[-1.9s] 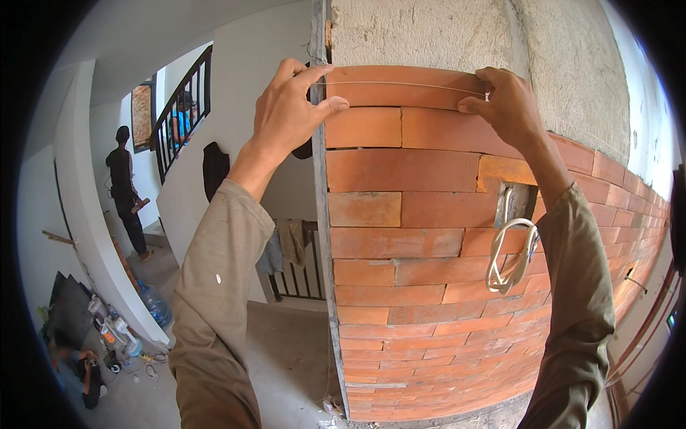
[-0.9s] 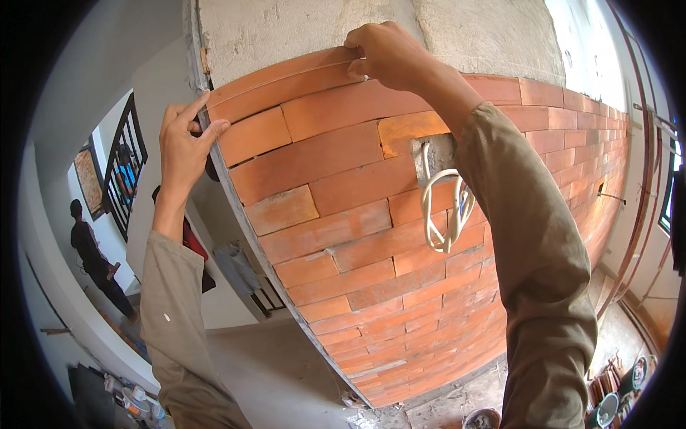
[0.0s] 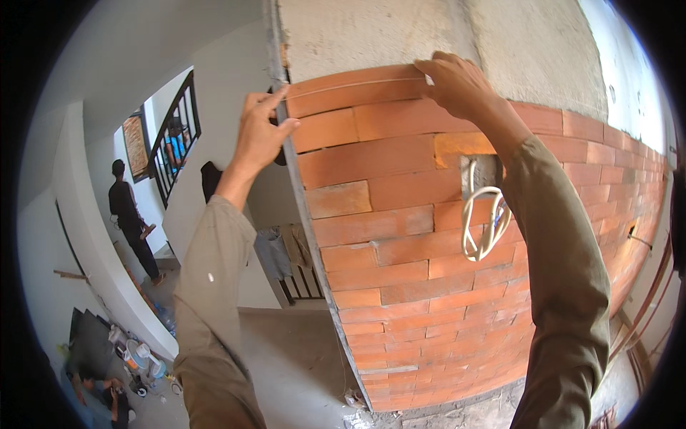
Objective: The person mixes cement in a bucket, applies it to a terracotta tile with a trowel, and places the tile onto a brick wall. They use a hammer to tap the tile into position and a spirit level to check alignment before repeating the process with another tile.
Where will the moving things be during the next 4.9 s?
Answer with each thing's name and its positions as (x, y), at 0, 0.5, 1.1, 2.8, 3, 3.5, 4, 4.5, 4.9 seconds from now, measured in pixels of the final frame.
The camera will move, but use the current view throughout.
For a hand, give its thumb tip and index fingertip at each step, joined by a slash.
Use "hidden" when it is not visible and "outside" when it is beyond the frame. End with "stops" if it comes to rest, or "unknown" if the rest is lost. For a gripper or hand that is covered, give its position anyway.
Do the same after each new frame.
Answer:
hammer with white handle: hidden hidden outside outside outside outside (389, 404) (397, 342) (513, 189)
left hand: (294, 121)/(288, 86) (290, 236)/(275, 214) outside outside outside outside (377, 408)/(377, 409) (378, 361)/(375, 342) (332, 217)/(319, 184)
right hand: (430, 87)/(422, 62) (405, 246)/(393, 234) outside outside outside outside (405, 401)/(401, 388) (400, 340)/(418, 309) (549, 208)/(595, 141)

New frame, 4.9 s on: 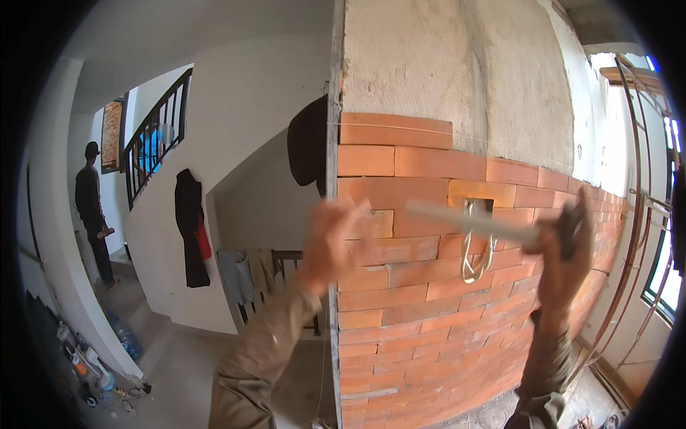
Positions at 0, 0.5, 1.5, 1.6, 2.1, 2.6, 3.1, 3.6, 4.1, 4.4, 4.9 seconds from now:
hammer with white handle: (498, 227) (480, 108) (484, 89) (473, 100) (479, 97) (473, 102) (456, 99) (446, 90) (435, 93) (440, 89) (442, 92)
left hand: (379, 237)/(365, 207) (385, 145)/(388, 117) (380, 138)/(384, 115) (381, 137)/(382, 119) (380, 139)/(382, 116) (382, 137)/(380, 118) (376, 137)/(380, 113) (361, 140)/(365, 109) (359, 139)/(360, 113) (362, 139)/(364, 113) (362, 138)/(358, 115)
right hand: (546, 232)/(574, 192) (509, 88)/(527, 40) (510, 78)/(531, 25) (498, 87)/(518, 34) (493, 92)/(511, 35) (483, 100)/(504, 40) (483, 103)/(511, 47) (483, 83)/(505, 19) (462, 79)/(478, 21) (460, 86)/(473, 29) (468, 85)/(488, 25)

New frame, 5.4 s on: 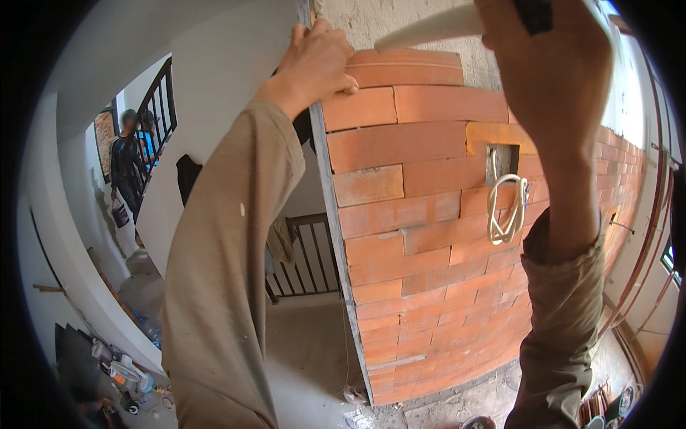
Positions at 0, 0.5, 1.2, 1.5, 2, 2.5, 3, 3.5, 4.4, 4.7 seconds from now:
hammer with white handle: (459, 23) (449, 34) (443, 34) (454, 26) (449, 32) (497, 38) (523, 50) (511, 46) (419, 40) (446, 11)
left hand: (348, 85)/(343, 57) (342, 87)/(342, 56) (345, 85)/(345, 55) (347, 81)/(343, 54) (344, 85)/(340, 57) (346, 78)/(339, 61) (340, 84)/(340, 53) (343, 83)/(342, 53) (343, 85)/(345, 55) (332, 82)/(335, 52)

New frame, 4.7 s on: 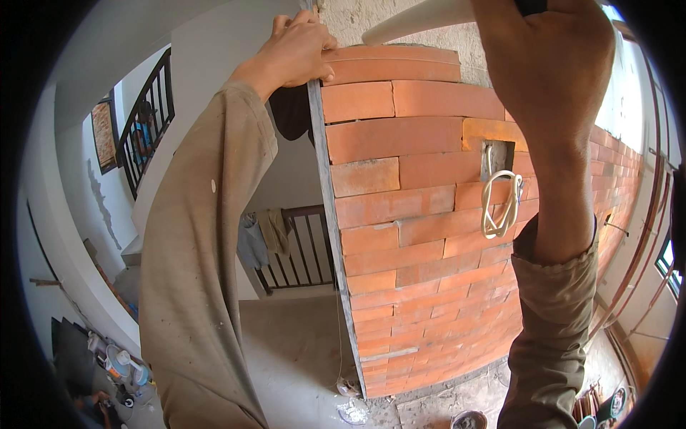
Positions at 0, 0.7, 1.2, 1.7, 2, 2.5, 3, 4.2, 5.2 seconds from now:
hammer with white handle: (445, 13) (403, 33) (466, 23) (498, 45) (499, 52) (506, 72) (531, 122) hidden outside
left hand: (329, 76)/(332, 47) (318, 81)/(323, 51) (324, 80)/(324, 52) (326, 83)/(321, 56) (323, 83)/(320, 54) (325, 85)/(320, 62) (332, 85)/(327, 54) outside outside

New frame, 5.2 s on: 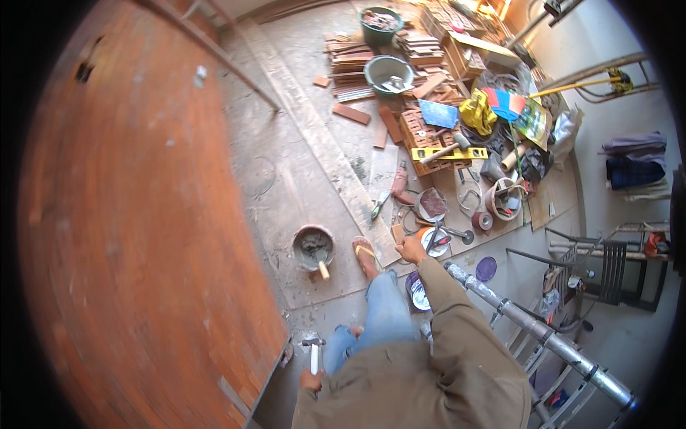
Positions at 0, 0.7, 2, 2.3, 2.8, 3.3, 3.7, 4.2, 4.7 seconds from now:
hammer with white handle: (315, 355) (302, 351) (312, 304) (302, 360) outside outside outside hidden hidden
yellow spirit level: (450, 154) (438, 143) (339, 243) (317, 348) outside outside hidden hidden hidden
left hand: (324, 371)/(320, 378) (308, 366)/(301, 370) (328, 334)/(317, 331) (305, 365)/(295, 362) outside outside outside outside outside
right hand: (394, 246)/(401, 244) (416, 144)/(414, 152) (368, 244)/(369, 229) (304, 347)/(287, 339) outside/(257, 426) outside unknown

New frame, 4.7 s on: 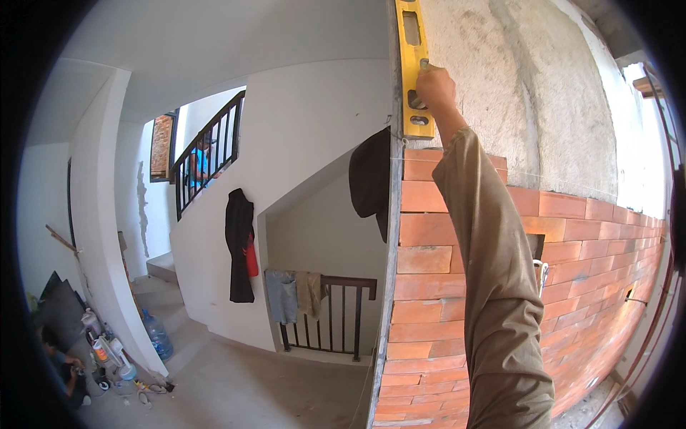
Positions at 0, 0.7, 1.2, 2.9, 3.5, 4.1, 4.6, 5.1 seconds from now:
left hand: (302, 428)/(299, 428) (302, 426)/(300, 425) (302, 425)/(300, 424) (304, 420)/(299, 420) (303, 416)/(298, 416) (310, 409)/(304, 408) (312, 407)/(306, 406) (314, 404)/(308, 404)
right hand: (422, 73)/(422, 74) (398, 78)/(425, 76) (400, 76)/(424, 73) (397, 75)/(435, 61) (398, 73)/(429, 66) (404, 71)/(427, 68) (400, 72)/(428, 68) (398, 73)/(430, 66)

